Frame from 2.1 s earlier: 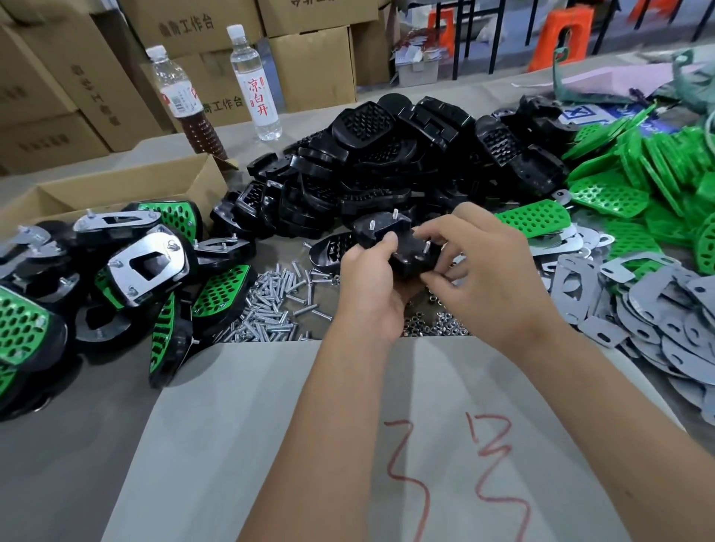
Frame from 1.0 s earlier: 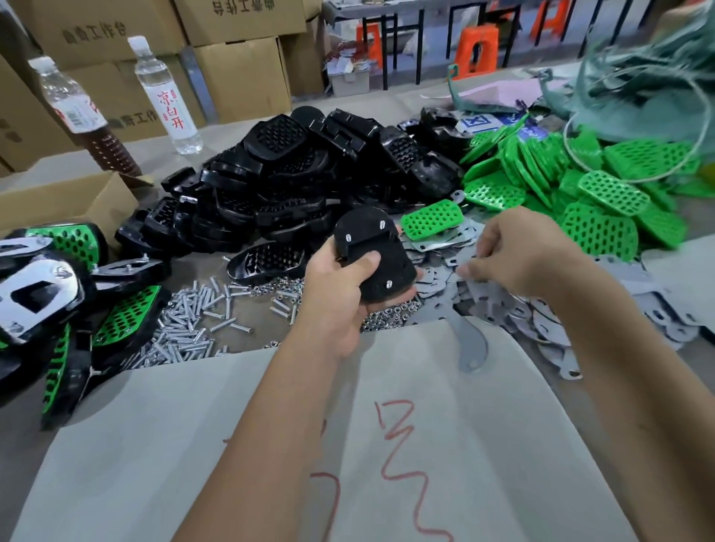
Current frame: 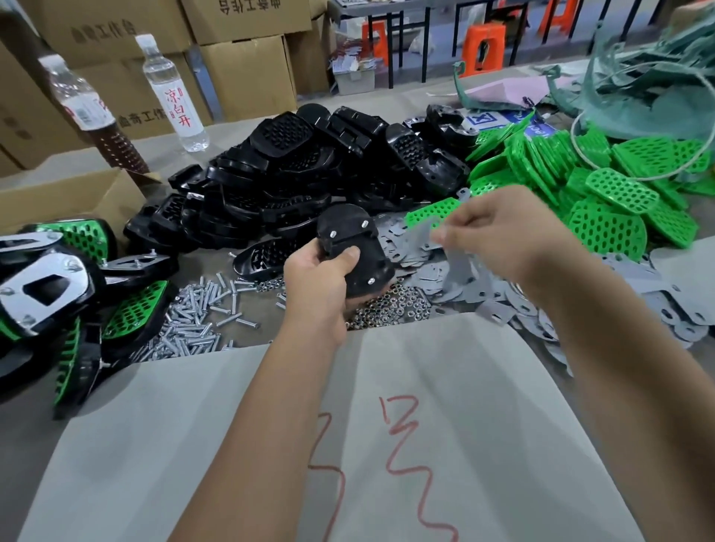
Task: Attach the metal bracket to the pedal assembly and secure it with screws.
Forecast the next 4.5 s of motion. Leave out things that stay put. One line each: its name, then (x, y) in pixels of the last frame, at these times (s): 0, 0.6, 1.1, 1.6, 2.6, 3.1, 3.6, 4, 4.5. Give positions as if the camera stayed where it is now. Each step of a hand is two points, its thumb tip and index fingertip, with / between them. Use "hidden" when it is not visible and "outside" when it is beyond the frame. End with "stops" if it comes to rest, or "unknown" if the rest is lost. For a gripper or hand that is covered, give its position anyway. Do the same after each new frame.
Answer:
black pedal base with green pad: (354, 249) (356, 248) (350, 250) (348, 248) (371, 241) (371, 248) (367, 247) (363, 248) (355, 259)
curved metal bracket: (452, 251) (375, 252) (371, 251) (369, 249) (388, 238) (389, 242) (383, 241) (378, 242) (372, 252)
left hand: (356, 256)/(359, 238) (358, 253)/(365, 235) (353, 256)/(346, 218) (350, 255)/(341, 220) (369, 263)/(378, 254) (368, 274)/(377, 268) (363, 270)/(372, 264) (349, 239)/(353, 228) (332, 234)/(338, 231)
right hand: (427, 233)/(440, 242) (370, 235)/(379, 245) (369, 241)/(373, 252) (370, 248)/(375, 252) (391, 233)/(391, 241) (392, 237)/(392, 245) (383, 231)/(408, 236) (382, 237)/(367, 226) (374, 246)/(364, 232)

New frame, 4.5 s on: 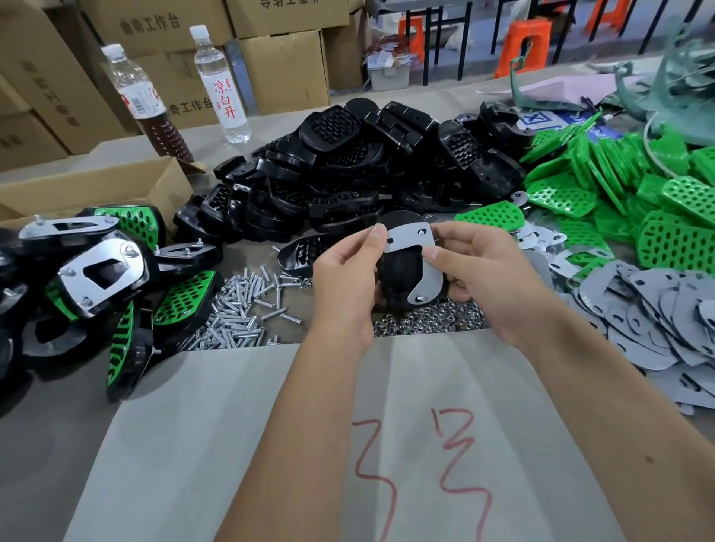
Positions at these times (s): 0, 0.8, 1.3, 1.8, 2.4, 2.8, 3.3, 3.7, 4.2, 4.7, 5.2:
black pedal base with green pad: (407, 260) (407, 261) (401, 264) (389, 271) (389, 270) (395, 274) (390, 276) (389, 278) (388, 277) (393, 273) (386, 255)
curved metal bracket: (427, 255) (425, 259) (423, 263) (409, 270) (405, 270) (412, 273) (408, 274) (408, 275) (408, 275) (413, 273) (403, 247)
left hand: (384, 233)/(390, 231) (380, 233)/(386, 230) (380, 237)/(384, 235) (378, 229)/(377, 245) (367, 221)/(366, 254) (364, 220)/(365, 258) (357, 231)/(355, 261) (356, 228)/(353, 261) (356, 222)/(361, 254) (375, 247)/(371, 259) (360, 227)/(366, 234)
right hand: (427, 248)/(417, 233) (427, 241)/(433, 248) (420, 248)/(428, 254) (406, 259)/(415, 258) (404, 263)/(416, 257) (405, 264)/(422, 249) (400, 267)/(411, 266) (402, 271)/(411, 271) (399, 269)/(413, 267) (412, 261)/(401, 260) (404, 263)/(398, 261)

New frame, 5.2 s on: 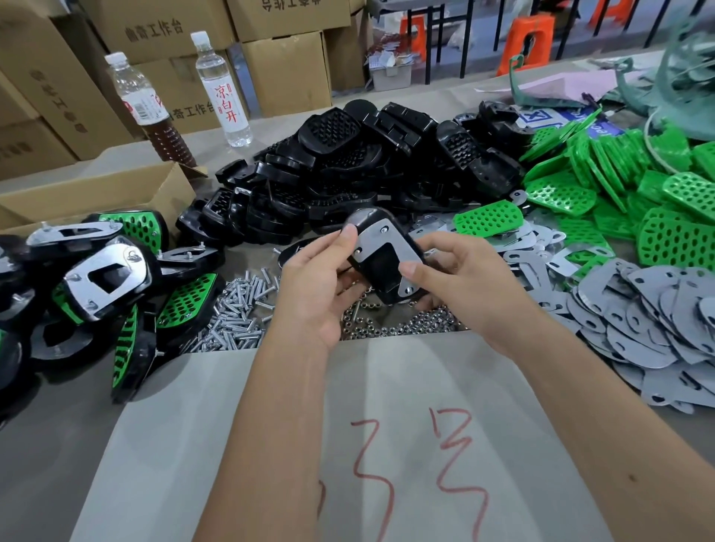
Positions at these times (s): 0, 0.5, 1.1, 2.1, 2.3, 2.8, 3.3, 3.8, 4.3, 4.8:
black pedal base with green pad: (384, 256) (383, 257) (391, 253) (386, 251) (387, 254) (408, 232) (403, 235) (397, 249) (423, 242) (476, 219)
curved metal bracket: (401, 248) (401, 244) (407, 239) (403, 238) (403, 240) (407, 239) (410, 239) (414, 238) (443, 239) (495, 220)
left hand: (358, 229)/(364, 236) (353, 226)/(361, 244) (350, 232)/(365, 246) (355, 226)/(361, 244) (356, 228)/(372, 249) (371, 251)/(374, 218) (363, 248)/(370, 218) (365, 221)/(378, 248) (383, 219)/(399, 244) (434, 289)/(411, 270)
right hand: (402, 264)/(396, 262) (402, 257)/(393, 259) (405, 246)/(405, 260) (403, 249)/(401, 261) (401, 252)/(402, 262) (437, 255)/(432, 232) (418, 256)/(424, 233) (420, 231)/(412, 243) (442, 218)/(425, 227) (504, 197)/(479, 215)

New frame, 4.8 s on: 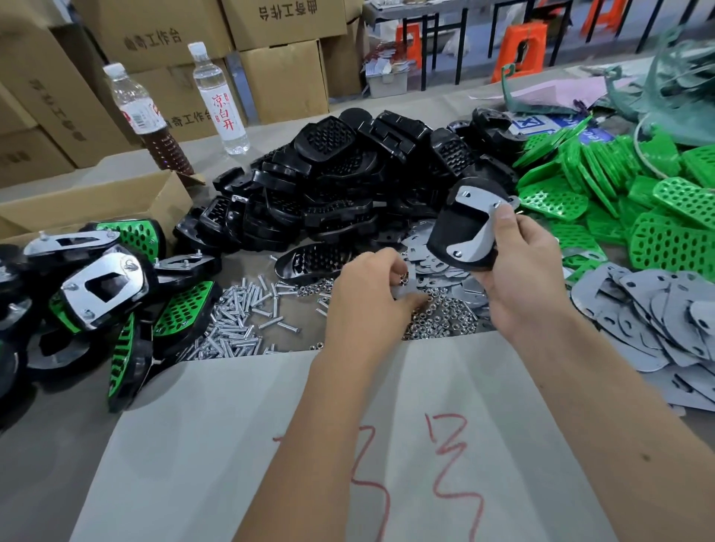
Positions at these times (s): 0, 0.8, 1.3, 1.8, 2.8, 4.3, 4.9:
black pedal base with green pad: (469, 225) (420, 250) (409, 253) (412, 251) (401, 264) (400, 245) (402, 260)
curved metal bracket: (488, 226) (434, 247) (424, 248) (428, 246) (422, 266) hidden hidden
curved metal bracket: (404, 285) (399, 260) (388, 257) (393, 257) (385, 271) hidden hidden
left hand: (429, 294)/(406, 275) (397, 255)/(396, 274) (384, 255)/(385, 272) (394, 256)/(392, 279) (400, 268)/(389, 252) (377, 229)/(411, 231) (385, 228)/(405, 258)
right hand: (497, 203)/(473, 221) (431, 246)/(426, 235) (422, 249)/(419, 240) (425, 250)/(421, 239) (416, 257)/(406, 247) (420, 238)/(411, 239) (420, 232)/(417, 255)

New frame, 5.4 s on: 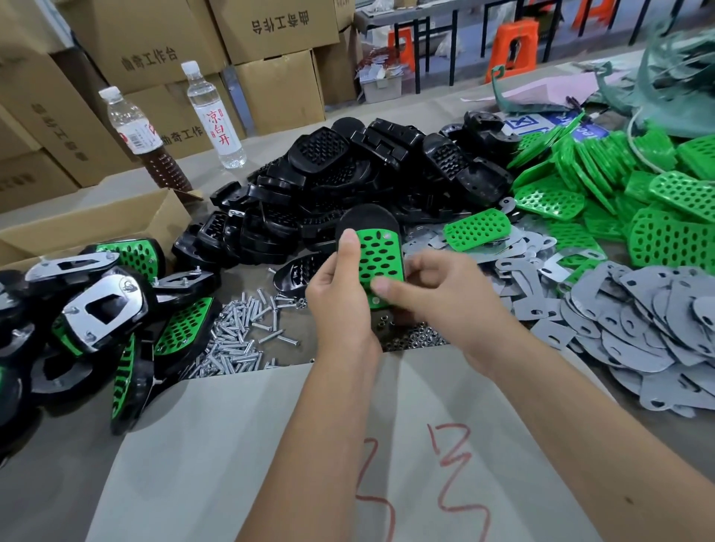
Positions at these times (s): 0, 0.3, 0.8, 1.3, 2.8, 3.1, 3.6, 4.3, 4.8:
black pedal base with green pad: (373, 257) (384, 255) (312, 256) (375, 273) (340, 260) (344, 262) (379, 283) (385, 281) (388, 282)
curved metal bracket: hidden hidden hidden (391, 268) (359, 253) (362, 256) (396, 281) (403, 283) (405, 285)
curved metal bracket: hidden hidden hidden (386, 285) (330, 266) (333, 268) (366, 286) (370, 287) (373, 290)
left hand: (354, 233)/(384, 246) (361, 233)/(389, 239) (297, 238)/(327, 234) (399, 271)/(411, 268) (328, 257)/(340, 251) (330, 256)/(344, 253) (372, 265)/(379, 279) (380, 266)/(387, 268) (384, 265)/(390, 271)
right hand: (374, 283)/(384, 282) (381, 305)/(379, 282) (394, 294)/(403, 286) (415, 243)/(388, 238) (376, 325)/(379, 317) (379, 324)/(380, 319) (417, 257)/(410, 247) (408, 264)/(404, 260) (410, 262)/(401, 256)

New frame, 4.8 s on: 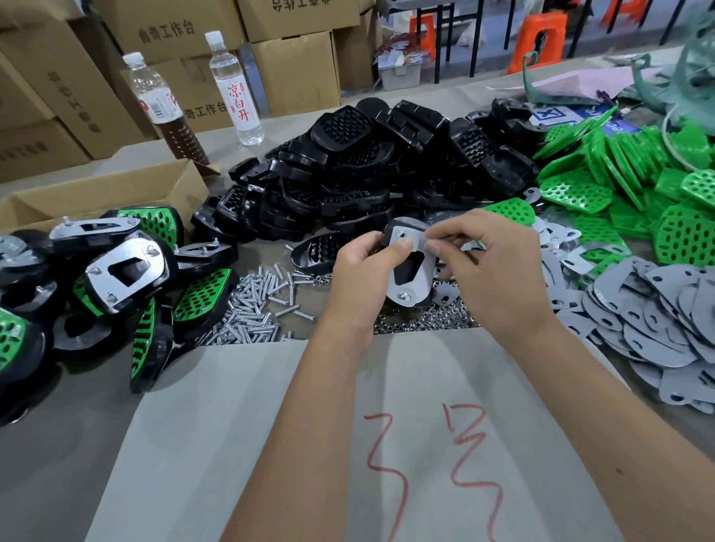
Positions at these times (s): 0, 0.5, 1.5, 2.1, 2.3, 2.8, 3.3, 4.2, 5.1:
black pedal base with green pad: (409, 264) (407, 262) (404, 262) (398, 259) (395, 258) (402, 257) (407, 249) (363, 258) (426, 231)
curved metal bracket: (426, 267) (425, 264) (421, 265) (415, 260) (412, 259) (417, 258) (415, 229) (382, 252) (438, 215)
curved metal bracket: (393, 270) (390, 267) (391, 267) (385, 264) (383, 263) (391, 243) (400, 236) (354, 247) (431, 231)
small metal nut: (426, 239) (429, 237) (427, 237) (416, 233) (414, 232) (421, 237) (404, 236) (374, 234) hidden
left hand: (405, 246)/(411, 253) (399, 240)/(408, 252) (404, 245)/(413, 242) (395, 241)/(404, 241) (395, 242)/(404, 241) (405, 239)/(407, 243) (409, 234)/(409, 243) (353, 249)/(350, 262) (430, 256)/(435, 228)
right hand: (432, 244)/(424, 238) (433, 239)/(430, 236) (427, 243)/(426, 236) (452, 213)/(426, 229) (474, 197)/(475, 271) (437, 225)/(461, 252) (428, 227)/(445, 250) (407, 267)/(412, 271) (434, 230)/(437, 219)

